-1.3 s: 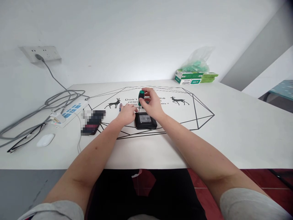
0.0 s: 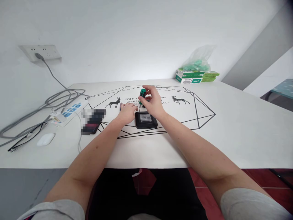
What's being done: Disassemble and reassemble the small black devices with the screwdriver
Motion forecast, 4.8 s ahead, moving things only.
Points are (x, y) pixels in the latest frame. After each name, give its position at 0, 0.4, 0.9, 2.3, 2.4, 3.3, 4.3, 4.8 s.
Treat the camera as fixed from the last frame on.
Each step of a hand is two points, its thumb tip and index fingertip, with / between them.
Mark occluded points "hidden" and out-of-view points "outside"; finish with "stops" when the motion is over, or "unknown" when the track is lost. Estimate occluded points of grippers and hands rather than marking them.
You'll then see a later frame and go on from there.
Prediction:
green and black screwdriver: (141, 98) (141, 100) (140, 100) (143, 96) (143, 96) (145, 103) (143, 105) (142, 106)
left hand: (131, 112)/(138, 112) (133, 112)/(138, 113) (133, 112)/(138, 113) (135, 113)/(139, 114) (138, 113)/(138, 114) (138, 123)/(146, 114) (142, 131)/(147, 114) (142, 130)/(146, 116)
right hand: (140, 98)/(141, 87) (141, 98)/(138, 88) (140, 97)/(137, 89) (141, 96)/(144, 85) (142, 95)/(146, 85) (142, 103)/(144, 93) (139, 106)/(141, 96) (140, 108)/(139, 99)

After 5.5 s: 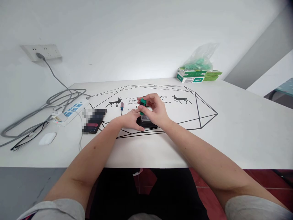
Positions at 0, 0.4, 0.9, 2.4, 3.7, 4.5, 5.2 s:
right hand: (139, 107)/(144, 100) (146, 102)/(140, 98) (138, 108)/(145, 100) (140, 107)/(138, 98) (139, 108)/(138, 98) (139, 107)/(140, 94) (142, 107)/(140, 95)

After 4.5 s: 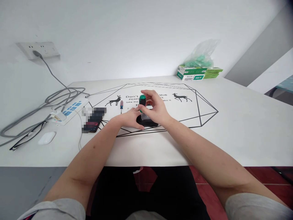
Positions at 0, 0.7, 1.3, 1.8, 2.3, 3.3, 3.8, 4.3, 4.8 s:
green and black screwdriver: (142, 103) (143, 103) (143, 103) (144, 102) (152, 95) (165, 104) stops
small red and blue screwdriver: (122, 106) (122, 106) (122, 106) (122, 106) (122, 106) (121, 98) (130, 100) stops
left hand: (144, 129)/(147, 112) (144, 130)/(146, 114) (144, 129)/(146, 115) (144, 130)/(147, 111) (141, 113)/(139, 115) (121, 95)/(121, 98) (132, 99)/(129, 101) (130, 98)/(123, 100) (132, 99)/(126, 99)
right hand: (139, 106)/(140, 93) (141, 106)/(140, 93) (140, 105)/(142, 91) (140, 104)/(144, 89) (150, 94)/(158, 81) (162, 106)/(163, 102) (146, 129)/(140, 111) stops

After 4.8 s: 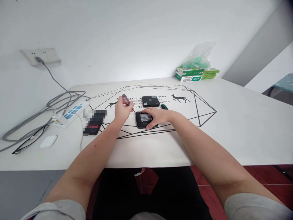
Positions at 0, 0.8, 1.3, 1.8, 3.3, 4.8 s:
small red and blue screwdriver: (128, 103) (124, 105) (124, 105) (125, 105) (125, 109) (127, 109)
left hand: (132, 101)/(126, 102) (129, 104)/(118, 97) (130, 105)/(118, 96) (131, 103)/(120, 93) (131, 110)/(122, 103) (133, 110)/(126, 103)

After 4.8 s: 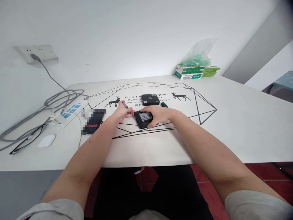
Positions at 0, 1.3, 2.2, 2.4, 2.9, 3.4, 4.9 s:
black device cover with label: (145, 117) (145, 117) (146, 114) (147, 110) (146, 122) (147, 131) (144, 133)
black device housing: (145, 120) (145, 119) (146, 117) (146, 117) (142, 115) (143, 114) (144, 116)
left hand: (133, 108)/(125, 101) (127, 112)/(125, 106) (142, 127)/(139, 104) (141, 126)/(140, 103) (139, 125)/(139, 112) (139, 122)/(138, 111) (134, 109)/(139, 108)
right hand: (148, 128)/(139, 112) (141, 126)/(134, 112) (143, 122)/(140, 111) (144, 118)/(139, 104) (150, 122)/(146, 112) (158, 145)/(155, 127) (143, 103)/(146, 104)

